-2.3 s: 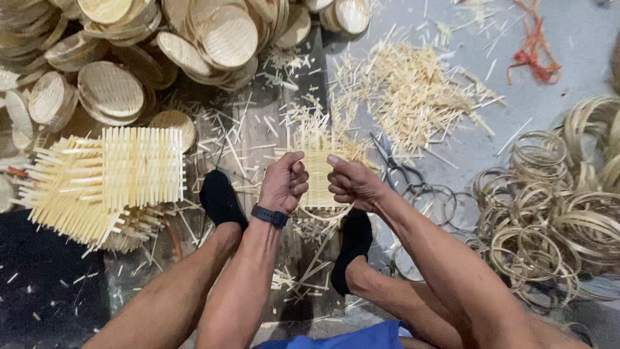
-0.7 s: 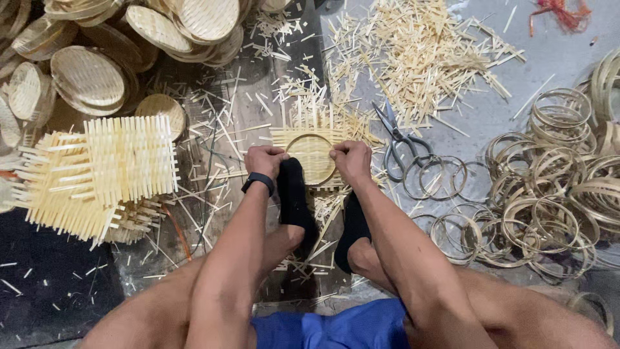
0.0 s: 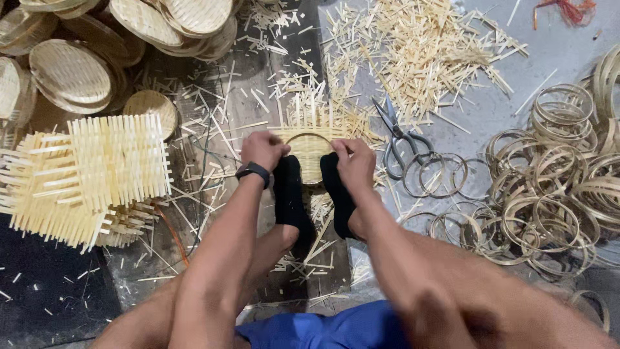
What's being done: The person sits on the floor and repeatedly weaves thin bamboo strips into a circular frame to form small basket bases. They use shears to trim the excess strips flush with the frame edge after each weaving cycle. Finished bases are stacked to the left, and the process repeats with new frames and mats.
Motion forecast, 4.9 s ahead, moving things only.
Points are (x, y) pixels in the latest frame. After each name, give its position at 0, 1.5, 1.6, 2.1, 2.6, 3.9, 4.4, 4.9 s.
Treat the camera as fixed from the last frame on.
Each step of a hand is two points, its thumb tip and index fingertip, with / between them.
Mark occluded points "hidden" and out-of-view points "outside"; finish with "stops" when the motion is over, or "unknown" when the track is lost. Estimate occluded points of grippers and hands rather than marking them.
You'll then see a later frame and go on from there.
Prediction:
metal shears: (399, 137) (399, 137) (399, 137) (391, 139) (378, 159) (359, 142) stops
round wooden mold with block handle: hidden (316, 143) (309, 155) (304, 154) (308, 144) (309, 144) (311, 140) (314, 145)
woven bamboo mat: (309, 153) (318, 140) (308, 151) (304, 146) (309, 137) (307, 134) (310, 129) (314, 130)
bamboo ring: (309, 157) hidden (308, 155) (304, 154) (308, 144) (309, 143) (310, 139) (314, 142)
left hand: (286, 149)/(279, 144) (310, 161)/(311, 157) (296, 181)/(306, 174) (312, 163)/(304, 141) (309, 160)/(304, 130) (313, 153)/(313, 131) (319, 158)/(323, 131) (322, 160)/(322, 133)
right hand: (337, 143)/(340, 145) (451, 112)/(458, 114) (427, 142)/(432, 139) (402, 171)/(412, 152) (376, 174)/(390, 160) (373, 150)/(383, 141) (378, 145)/(386, 138) (374, 152)/(390, 141)

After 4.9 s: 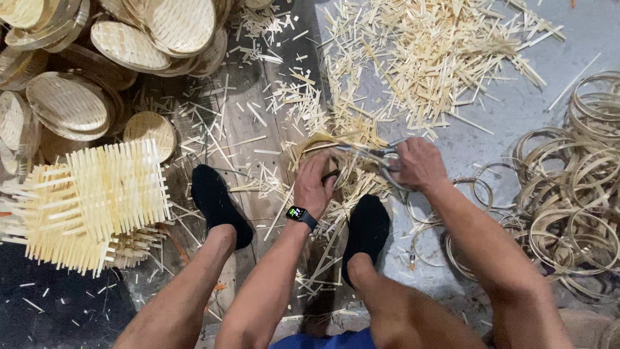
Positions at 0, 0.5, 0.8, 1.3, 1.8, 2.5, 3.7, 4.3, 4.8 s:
metal shears: (376, 155) (373, 156) (377, 155) (376, 155) (377, 156) (411, 142) stops
round wooden mold with block handle: (322, 165) (327, 167) (325, 166) (324, 168) (326, 170) (321, 173) (327, 178) (323, 175) (322, 176)
woven bamboo mat: (320, 151) (324, 155) (323, 158) (323, 159) (326, 164) (321, 165) (327, 175) stops
bamboo ring: (322, 162) (326, 165) (324, 165) (324, 167) (326, 170) (321, 173) stops
left hand: (331, 179)/(329, 153) (341, 180)/(339, 158) (330, 180)/(326, 156) (330, 182)/(330, 159) (325, 187)/(339, 170) (338, 185)/(324, 161) (313, 172)/(301, 161) (302, 178)/(301, 178) (307, 193)/(306, 189)
right hand: (388, 164)/(407, 152) (379, 167)/(400, 152) (397, 163)/(405, 153) (396, 162)/(405, 153) (392, 166)/(406, 154) (409, 158)/(435, 152) (340, 166)/(347, 157) (344, 172)/(346, 173) (340, 181)/(343, 186)

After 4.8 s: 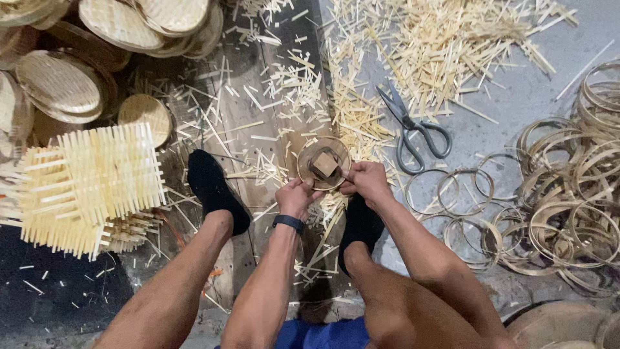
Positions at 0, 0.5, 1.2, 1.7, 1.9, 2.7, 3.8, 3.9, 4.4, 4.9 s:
round wooden mold with block handle: (325, 164) (328, 174) (353, 172) (335, 182) (332, 182) hidden hidden hidden hidden hidden
woven bamboo mat: (325, 162) (310, 149) (287, 129) hidden hidden hidden hidden hidden hidden hidden
bamboo ring: (325, 164) (310, 151) (287, 129) hidden hidden hidden hidden hidden hidden hidden
woven bamboo mat: (112, 173) (112, 173) (112, 173) (112, 173) (112, 173) (270, 142) (317, 154) stops
bamboo ring: (466, 192) (466, 192) (466, 192) (466, 192) (466, 192) (466, 192) (482, 192) (484, 195) (428, 189) (359, 223)
left hand: (309, 181)/(308, 178) (322, 163)/(321, 167) (263, 109)/(264, 109) (319, 166)/(321, 178) (315, 175)/(315, 176) (272, 183)/(282, 166) (276, 164)/(250, 154) (270, 167)/(236, 154) (321, 146)/(312, 139) (321, 146)/(333, 188)
right hand: (342, 170)/(345, 175) (330, 189)/(338, 175) (365, 179)/(359, 167) (351, 183)/(342, 175) (352, 172)/(337, 173) (355, 153)/(338, 155) (468, 170)/(474, 167) (483, 183)/(489, 177) (434, 176)/(420, 164) (343, 189)/(336, 174)

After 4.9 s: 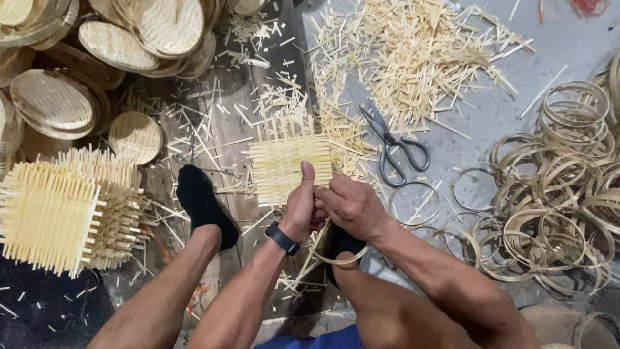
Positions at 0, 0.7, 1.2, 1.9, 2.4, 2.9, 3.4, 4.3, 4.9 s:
woven bamboo mat: (290, 167) (290, 167) (290, 167) (290, 167) (290, 167) (290, 167) (290, 167) (307, 174) (306, 177)
bamboo ring: (337, 236) (317, 215) (306, 215) (303, 181) stops
left hand: (301, 163)/(312, 203) (299, 177)/(303, 191) (289, 168)/(287, 185) (282, 176)/(278, 168) (280, 177)/(276, 172) (284, 173)/(279, 169) (283, 174)/(278, 169) (296, 151)/(297, 151) (285, 155)/(279, 154)
right hand: (322, 204)/(315, 190) (343, 174)/(335, 190) (336, 165)/(337, 188) (328, 169)/(333, 162) (328, 168)/(332, 161) (330, 169)/(335, 164) (327, 167)/(331, 161) (322, 161)/(327, 163) (331, 153)/(336, 162)

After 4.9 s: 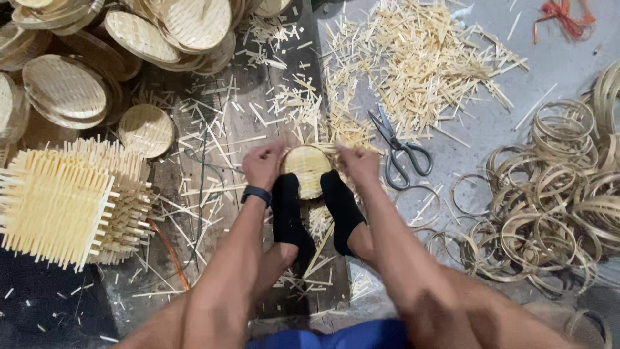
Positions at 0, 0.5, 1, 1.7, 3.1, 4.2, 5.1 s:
metal shears: (397, 146) (397, 146) (384, 149) (374, 196) (360, 165) (349, 160) (347, 162)
round wooden mold with block handle: hidden hidden (295, 165) (300, 156) (308, 166) (311, 166) (306, 171)
woven bamboo mat: (307, 171) (300, 171) (298, 160) (302, 148) (310, 157) (309, 157) (306, 164)
bamboo ring: (307, 172) (300, 171) (298, 165) (302, 155) (310, 164) (312, 165) (307, 170)
left hand: (286, 148)/(280, 147) (293, 156)/(289, 148) (310, 194)/(317, 183) (308, 169)/(291, 142) (320, 179)/(297, 158) (318, 179)/(317, 160) (318, 177)/(297, 164)
right hand: (334, 148)/(338, 157) (444, 136)/(456, 133) (391, 182)/(403, 165) (369, 208)/(383, 197) (367, 177)/(382, 163) (360, 173)/(375, 160) (360, 175)/(374, 161)

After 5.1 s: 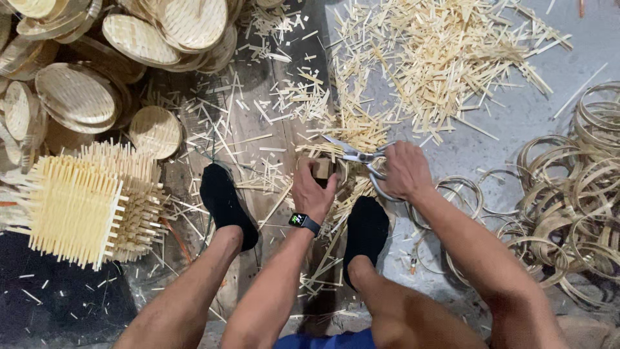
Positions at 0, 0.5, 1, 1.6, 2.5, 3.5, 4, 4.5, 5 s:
metal shears: (365, 158) (368, 158) (374, 158) (413, 144) stops
round wooden mold with block handle: (322, 169) (327, 168) (326, 172) (332, 183) (329, 176) (357, 186) (347, 193) (329, 171) (322, 172)
woven bamboo mat: (321, 163) (325, 162) (324, 166) (330, 180) (328, 176) (293, 183) hidden hidden hidden
bamboo ring: (322, 169) (326, 168) (324, 170) (329, 180) (328, 177) (293, 183) hidden hidden hidden
woven bamboo mat: (75, 210) (75, 210) (75, 210) (75, 210) (75, 210) (75, 210) (75, 210) (75, 210) (61, 227)
left hand: (334, 174)/(313, 162) (334, 180)/(322, 157) (324, 186)/(330, 163) (316, 167)/(313, 165) (316, 193)/(318, 189) (290, 152)/(287, 154) (311, 158)/(305, 158) (270, 171)/(255, 161) (94, 217)/(91, 212)
right hand: (379, 172)/(395, 156) (378, 171)/(397, 157) (382, 170)/(398, 159) (365, 177)/(373, 160) (348, 182)/(351, 186) (375, 181)/(368, 186) (365, 186)/(354, 190) (341, 175)/(340, 181) (343, 181)/(339, 188)

